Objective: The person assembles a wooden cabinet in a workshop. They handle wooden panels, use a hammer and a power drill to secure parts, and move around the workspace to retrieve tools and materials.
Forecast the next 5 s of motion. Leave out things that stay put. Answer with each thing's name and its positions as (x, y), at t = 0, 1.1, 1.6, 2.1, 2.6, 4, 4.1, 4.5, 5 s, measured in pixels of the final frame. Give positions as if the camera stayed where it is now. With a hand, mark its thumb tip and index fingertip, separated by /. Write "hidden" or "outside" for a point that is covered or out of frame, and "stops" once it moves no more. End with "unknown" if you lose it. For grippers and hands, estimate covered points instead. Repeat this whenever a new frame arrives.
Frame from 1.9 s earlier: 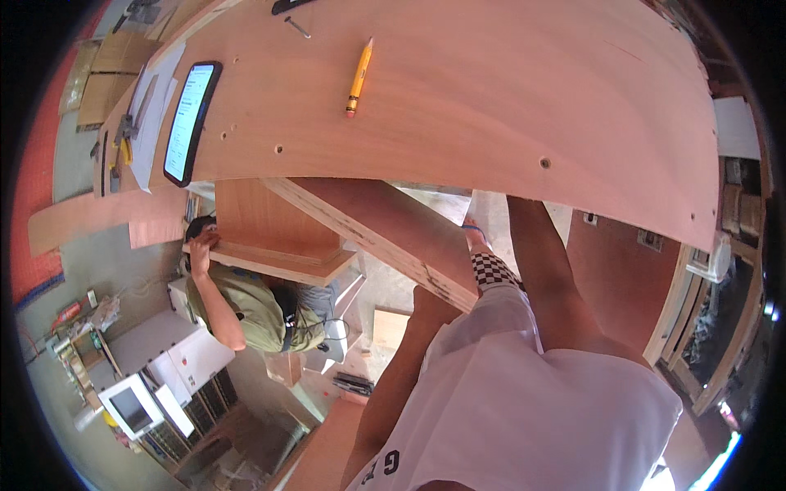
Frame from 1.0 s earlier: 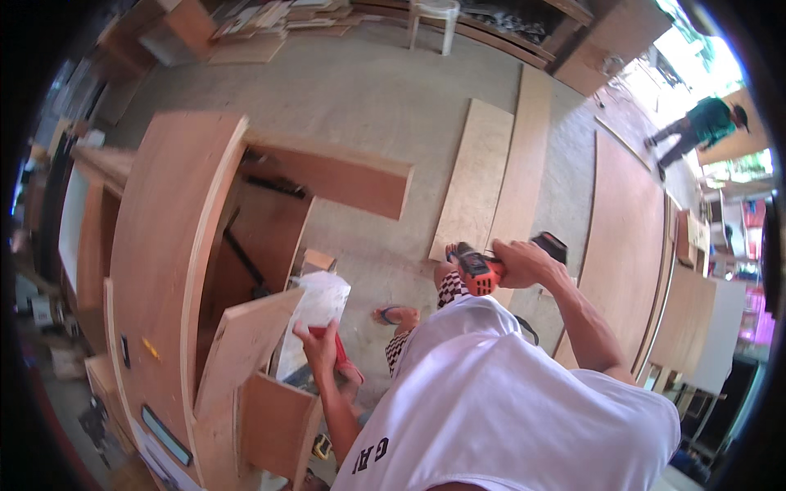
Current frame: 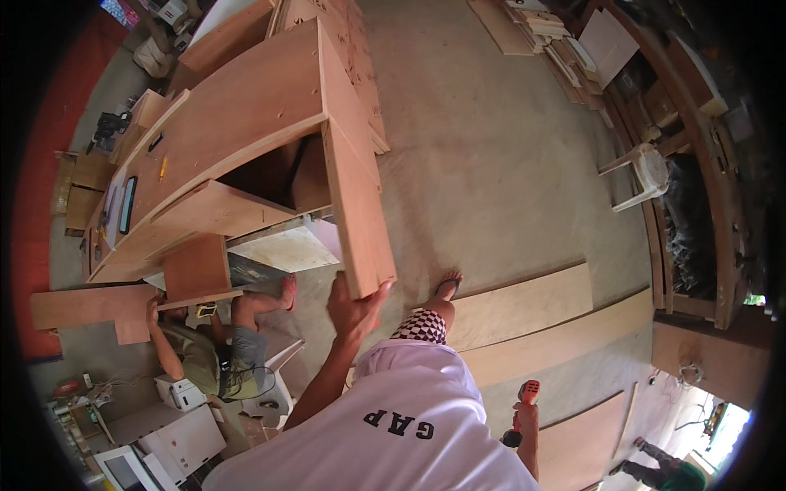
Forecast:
orange and black cordless drill: (527, 400) (564, 352) (624, 306) (680, 295) (729, 278) (763, 260) (762, 261) (761, 268) (762, 270)
flat red square block: hidden hidden (590, 117) (699, 180) (724, 211) (739, 211) stops
left hand: (385, 286)/(360, 277) (494, 165)/(483, 173) (608, 117)/(601, 113) (698, 186)/(699, 174) (721, 215)/(726, 205) unknown
right hand: (515, 406)/(517, 408) (552, 356)/(551, 364) (620, 304)/(618, 316) (675, 288)/(679, 296) (728, 274)/(729, 284) (760, 245)/(759, 250) (759, 245)/(758, 252) (758, 251)/(756, 258) (760, 254)/(758, 260)

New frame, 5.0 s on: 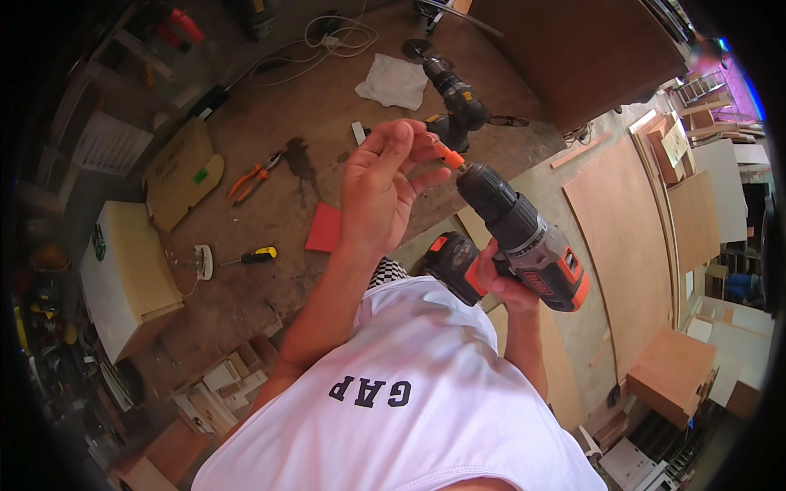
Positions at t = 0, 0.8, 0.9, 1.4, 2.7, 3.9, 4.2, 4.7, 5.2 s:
orange and black cordless drill: (533, 249) (548, 262) (546, 262) (530, 252) (296, 326) (529, 334) (527, 337) (524, 330) (534, 327)
flat red square block: (325, 228) (325, 228) (325, 228) (325, 228) (325, 228) (324, 222) (322, 224) (322, 224) (377, 214)
left hand: (399, 127)/(422, 129) (415, 163)/(423, 169) (415, 163)/(425, 172) (397, 188)/(404, 185) (246, 305)/(269, 292) (329, 245)/(330, 215) (326, 244)/(327, 216) (325, 244)/(329, 215) (377, 236)/(384, 207)
right hand: (493, 283)/(491, 240) (511, 295)/(507, 253) (512, 299)/(506, 255) (499, 291)/(493, 247) (363, 188)/(348, 171) (521, 353)/(523, 344) (518, 355)/(520, 347) (519, 348)/(520, 341) (525, 344)/(527, 336)

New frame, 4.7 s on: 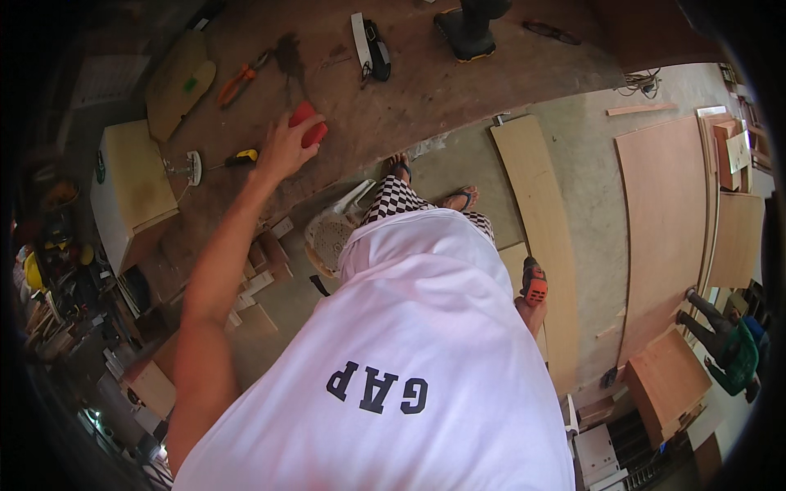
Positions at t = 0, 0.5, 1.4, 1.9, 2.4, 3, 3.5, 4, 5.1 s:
orange and black cordless drill: (533, 282) (545, 283) (557, 272) (558, 267) (553, 266) (576, 267) (611, 68) (578, 24) (582, 75)
flat red square block: (308, 124) (364, 114) (432, 113) (437, 113) (427, 109) (424, 109) (434, 105) (438, 113) (428, 106)
left hand: (314, 147)/(320, 115) (369, 140)/(381, 108) (429, 139)/(455, 106) (430, 134)/(430, 105) (426, 136)/(419, 113) (422, 134)/(423, 106) (438, 132)/(459, 116) (432, 137)/(442, 107) (423, 130)/(422, 110)
right hand: (522, 301)/(526, 293) (529, 300)/(534, 291) (542, 289)/(547, 288) (543, 285)/(547, 284) (535, 280)/(543, 275) (551, 276)/(562, 257) (567, 71)/(577, 57) (533, 19)/(547, 16) (421, 116)/(433, 134)

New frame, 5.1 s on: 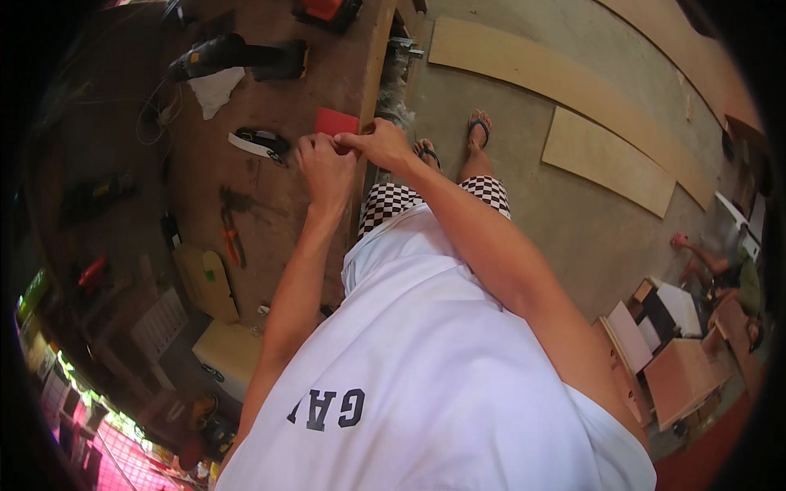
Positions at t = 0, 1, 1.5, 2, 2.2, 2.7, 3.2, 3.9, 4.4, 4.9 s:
flat red square block: (336, 125) (329, 125) (327, 127) (336, 132) (339, 147) stops
left hand: (351, 143)/(333, 135) (346, 134)/(332, 114) (346, 137)/(331, 116) (358, 138)/(325, 105) (363, 139)/(318, 98) (571, 143)/(578, 125) (639, 143)/(630, 138) (723, 328)/(723, 326) (725, 383)/(726, 380) (710, 388)/(718, 384)
right hand: (337, 140)/(370, 132) (336, 136)/(358, 124) (335, 134)/(345, 123) (521, 172)/(526, 165) (569, 252)/(569, 257) (587, 283)/(578, 287) (623, 297)/(613, 299) (696, 398)/(692, 401) (698, 384)/(691, 398) (696, 386)/(689, 398)

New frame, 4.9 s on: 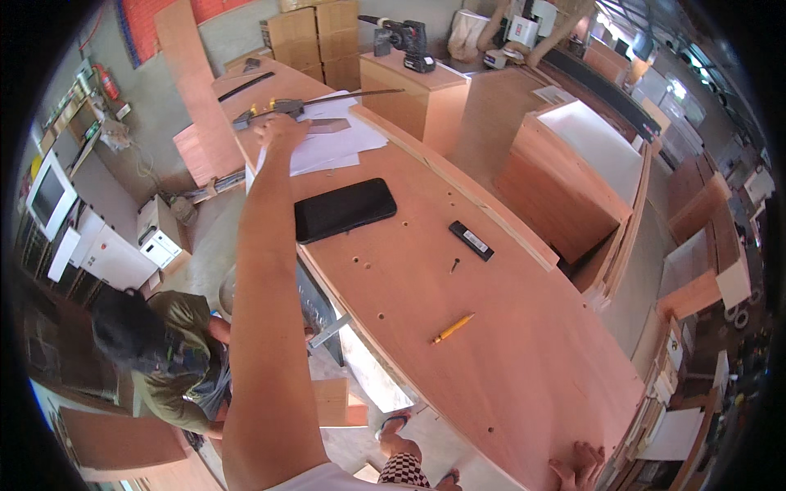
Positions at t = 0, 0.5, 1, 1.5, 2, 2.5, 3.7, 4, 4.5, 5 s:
gray and yellow bar clamp: (286, 108) (272, 87) (689, 446) hidden hidden hidden hidden hidden outside outside
left hand: (307, 121)/(270, 113) (287, 100)/(260, 99) (640, 488)/(646, 466) outside unknown
right hand: outside/(558, 455) outside/(557, 458) outside/(648, 490) outside unknown

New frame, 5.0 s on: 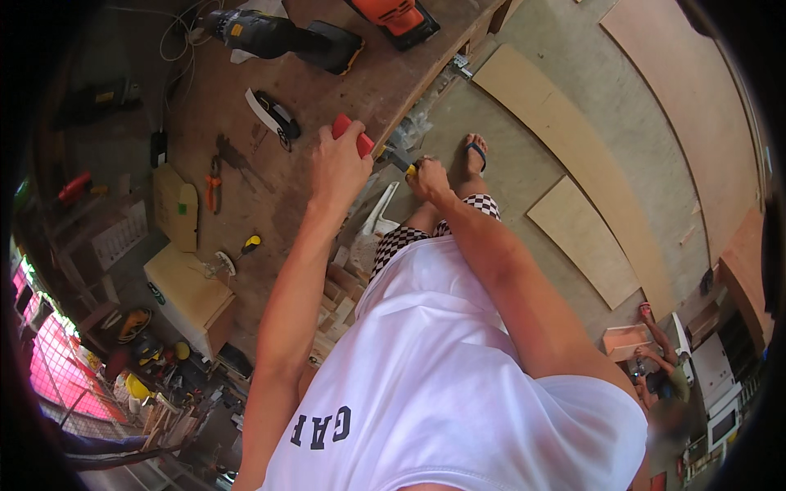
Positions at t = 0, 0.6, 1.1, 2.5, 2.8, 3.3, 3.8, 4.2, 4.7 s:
flat red square block: (352, 135) (359, 142) (353, 137) (339, 159) (338, 158) (372, 138) (370, 140) (372, 142) (369, 126)
gray and yellow bar clamp: (399, 161) (398, 158) (396, 159) (418, 147) (413, 147) (405, 153) (404, 155) (405, 158) hidden
left hand: (365, 156)/(358, 124) (365, 160)/(352, 122) (364, 160)/(332, 122) (374, 146)/(370, 112) (372, 137)/(371, 110) (376, 156)/(355, 123) (377, 162)/(357, 141) (374, 155)/(365, 140) (378, 146)/(371, 117)
right hand: (411, 176)/(416, 169) (412, 174)/(419, 168) (412, 175)/(420, 169) (425, 162)/(437, 155) (414, 161)/(426, 154) (412, 167)/(423, 160) stops

